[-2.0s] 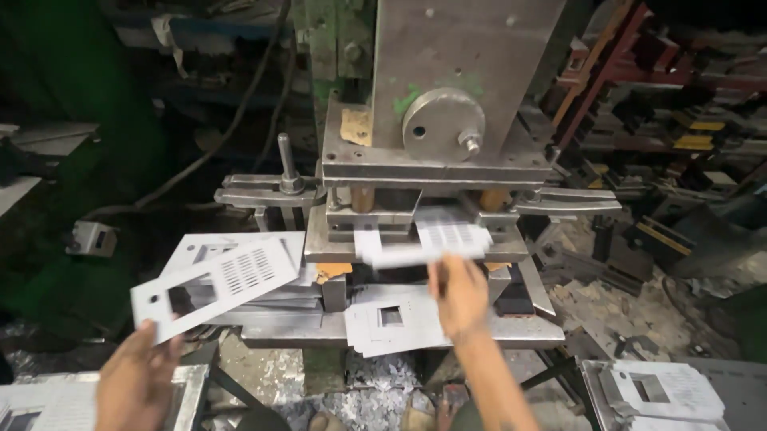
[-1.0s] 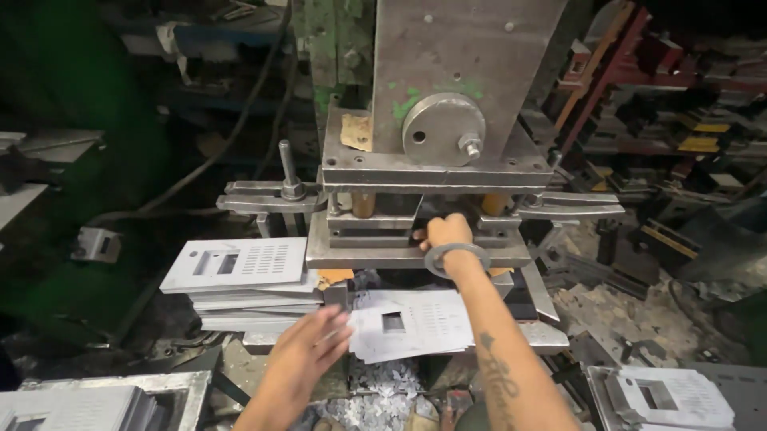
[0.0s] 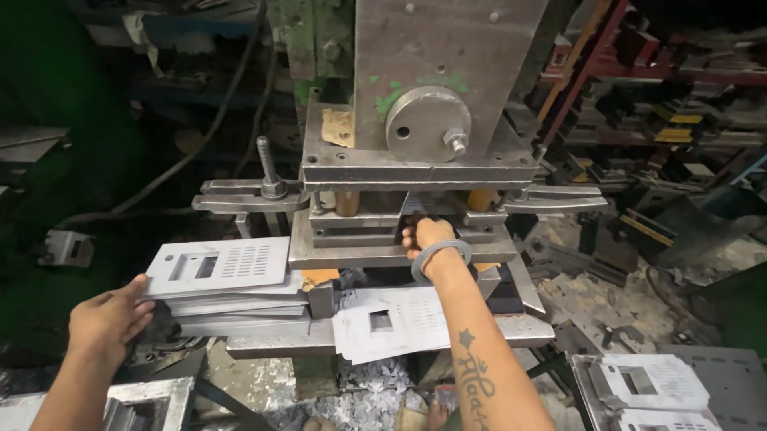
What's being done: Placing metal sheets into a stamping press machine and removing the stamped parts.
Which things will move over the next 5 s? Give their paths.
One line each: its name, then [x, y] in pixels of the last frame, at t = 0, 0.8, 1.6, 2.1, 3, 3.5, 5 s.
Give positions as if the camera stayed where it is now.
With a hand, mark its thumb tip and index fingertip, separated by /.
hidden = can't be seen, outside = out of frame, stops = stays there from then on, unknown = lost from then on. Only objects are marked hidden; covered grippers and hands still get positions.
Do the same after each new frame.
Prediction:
slotted metal sheet: hidden [404, 225] [400, 318] stops
slotted metal sheet: [219, 266] [219, 266] [207, 272] [264, 266] [408, 251] [422, 228] hidden
left hand: [139, 280]/[139, 289] [143, 283]/[144, 288] [103, 312]/[123, 322] unknown
right hand: [418, 220]/[410, 224] [425, 226]/[417, 237] [408, 353]/[399, 370] [406, 352]/[392, 360] [407, 279]/[400, 288] [424, 242]/[422, 246] [415, 228]/[408, 229]

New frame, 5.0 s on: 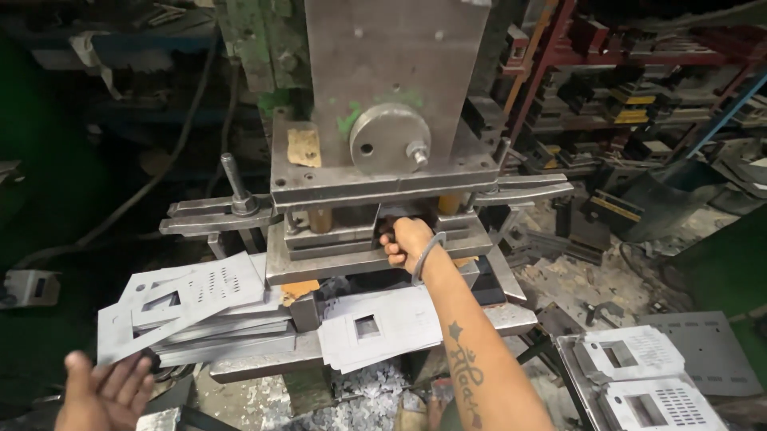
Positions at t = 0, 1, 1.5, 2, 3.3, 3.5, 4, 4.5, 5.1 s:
slotted metal sheet: [182, 305] [277, 304] [392, 211] hidden hidden [400, 207] [384, 317] stops
slotted metal sheet: hidden [191, 286] [191, 286] [191, 286] [191, 286] [191, 286] [162, 291] [353, 272] [394, 239]
left hand: [68, 361]/[117, 359] [184, 347]/[196, 340] [309, 289]/[330, 287] unknown
right hand: [393, 228]/[386, 229] [409, 340]/[399, 356] [391, 222]/[380, 227] [402, 220]/[395, 218] [399, 221]/[389, 218] [402, 219]/[396, 225] [419, 344]/[411, 365] [383, 328]/[371, 315] [408, 260]/[402, 268]

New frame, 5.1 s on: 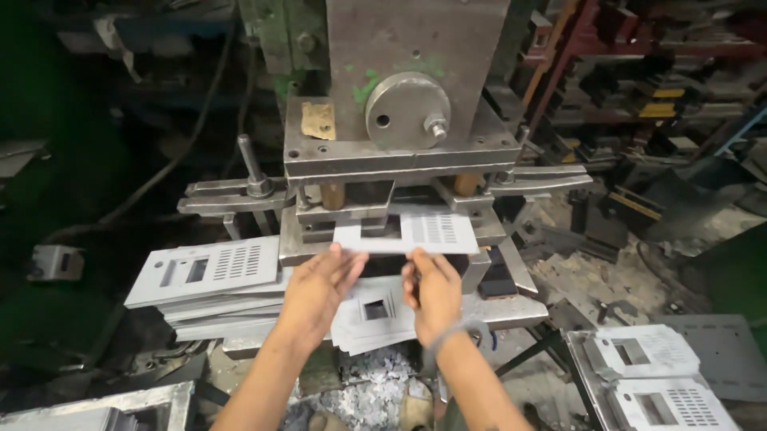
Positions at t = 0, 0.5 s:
left hand: [334, 250]/[351, 255] [289, 386]/[305, 386]
right hand: [419, 252]/[412, 260] [409, 212]/[405, 214]

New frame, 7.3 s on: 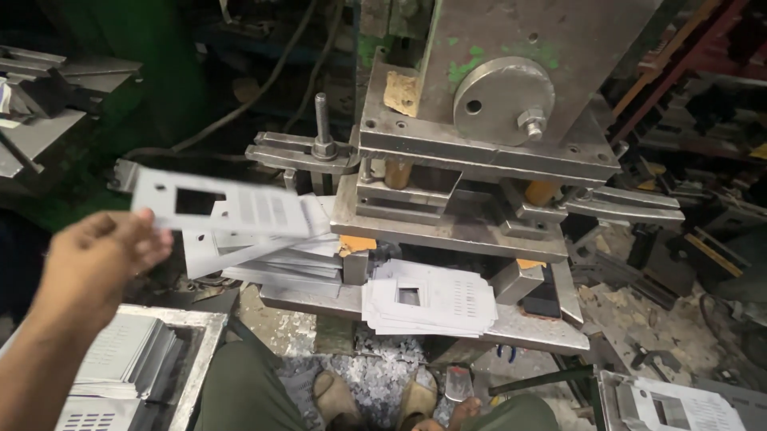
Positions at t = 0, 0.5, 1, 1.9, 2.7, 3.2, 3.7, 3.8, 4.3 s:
slotted metal sheet: [222, 207] [245, 250] [296, 246] [500, 217] [465, 234] [485, 202] hidden hidden hidden
slotted metal sheet: hidden hidden hidden [262, 242] [260, 235] [241, 249] [240, 249] [245, 249] [235, 251]
left hand: [142, 219]/[153, 226] [167, 258]/[175, 267] [192, 254]/[212, 258] [339, 350]/[351, 357] [204, 249]/[200, 262] [159, 267]/[169, 268] [162, 272]/[166, 273] [167, 272]/[172, 274] [157, 278]/[161, 279]

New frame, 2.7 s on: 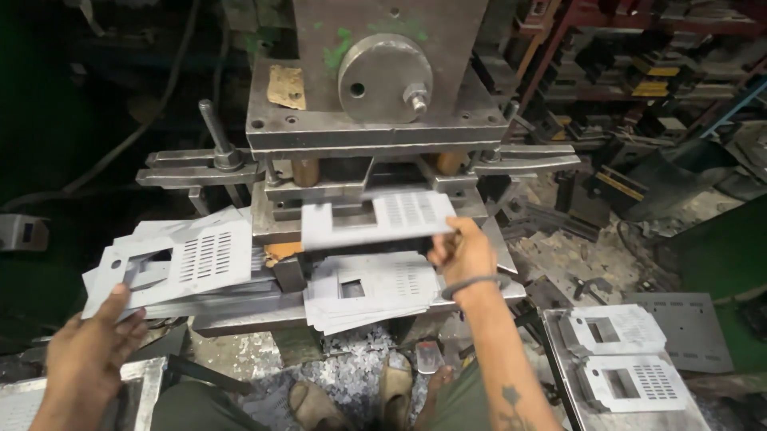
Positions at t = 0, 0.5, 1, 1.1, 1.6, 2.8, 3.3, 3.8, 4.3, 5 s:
slotted metal sheet: [379, 217] [396, 182] hidden hidden hidden [368, 287] stops
slotted metal sheet: [174, 265] [161, 284] [157, 284] [163, 284] [153, 288] [228, 275] [382, 190] hidden hidden hidden
left hand: [112, 294]/[114, 309] [65, 327]/[80, 324] [67, 331]/[76, 331] [73, 330]/[83, 330] [64, 339]/[71, 338] [129, 331]/[151, 326] [298, 245]/[326, 248] [160, 372]/[180, 366] unknown
right hand: [455, 218]/[449, 225] [384, 212]/[378, 214] [392, 192]/[385, 193] [388, 196]/[382, 196] [387, 194]/[383, 195] [398, 312]/[389, 323] [377, 209]/[367, 214] [389, 189]/[382, 191] [388, 196]/[381, 194] [387, 189]/[379, 191]

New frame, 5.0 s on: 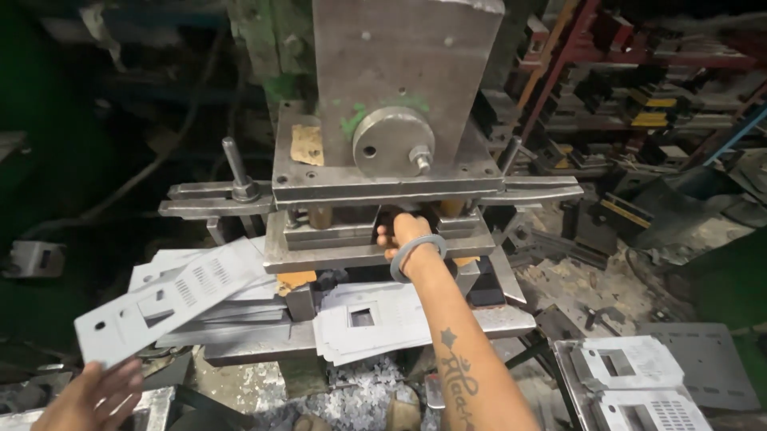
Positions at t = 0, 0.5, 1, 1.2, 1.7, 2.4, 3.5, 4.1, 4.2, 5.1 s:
slotted metal sheet: hidden [390, 281] [373, 315] [373, 315] [373, 315] [373, 315] hidden hidden hidden hidden
slotted metal sheet: [171, 300] [87, 331] [374, 254] [388, 224] hidden hidden [381, 310] [371, 331] stops
slotted metal sheet: hidden [184, 293] [184, 293] [184, 293] [184, 293] [184, 293] [165, 306] [352, 287] [379, 274] hidden
left hand: [90, 364]/[111, 364] [18, 397]/[29, 397] [307, 285]/[320, 281] [329, 263]/[345, 259] unknown
right hand: [395, 218]/[387, 219] [419, 308]/[410, 318] [394, 303]/[378, 301] [394, 243]/[381, 247] [401, 212]/[391, 216] [390, 221]/[387, 223] [410, 339]/[403, 343] [376, 349]/[369, 343] [382, 327]/[376, 315] [401, 223]/[394, 223]

